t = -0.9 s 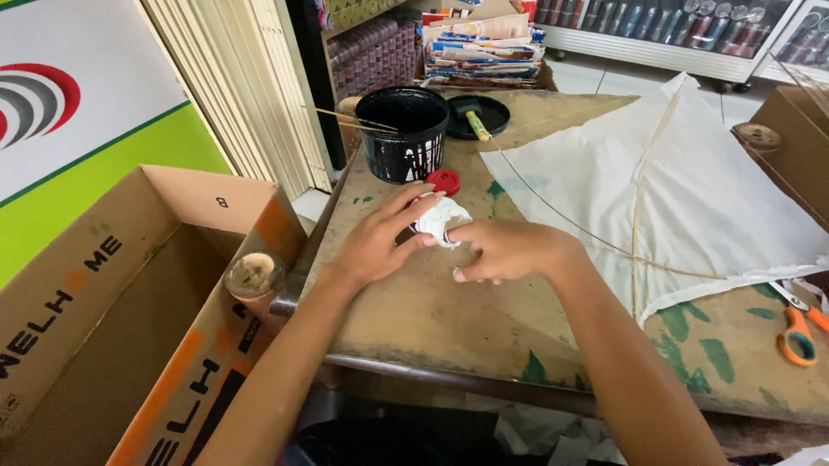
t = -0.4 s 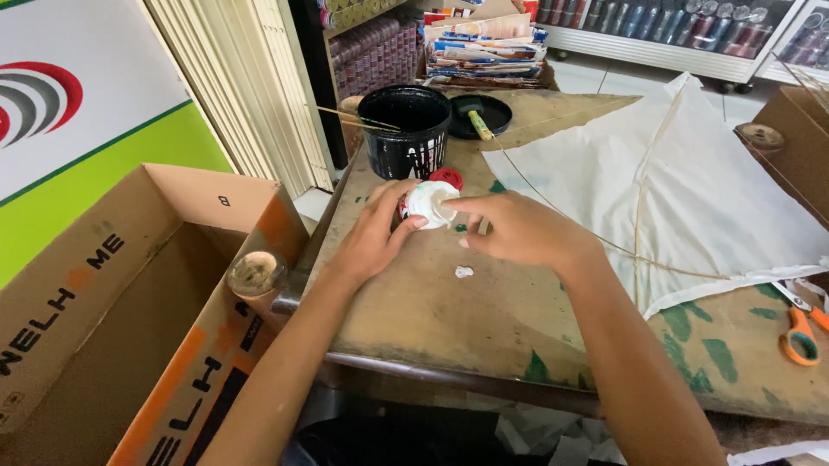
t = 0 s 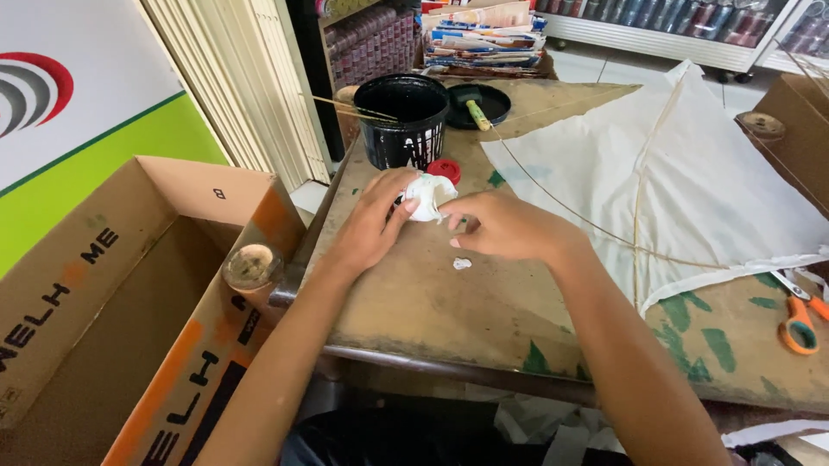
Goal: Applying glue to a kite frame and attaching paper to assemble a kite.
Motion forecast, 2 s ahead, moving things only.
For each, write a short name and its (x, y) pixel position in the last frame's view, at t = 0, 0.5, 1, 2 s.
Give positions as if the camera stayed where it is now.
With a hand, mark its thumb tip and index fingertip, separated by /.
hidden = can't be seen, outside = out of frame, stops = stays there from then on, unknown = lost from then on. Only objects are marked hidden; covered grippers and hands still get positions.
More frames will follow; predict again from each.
right hand: (455, 242)/(438, 222) (466, 244)/(446, 224) (463, 233)/(439, 196) (442, 254)/(427, 229)

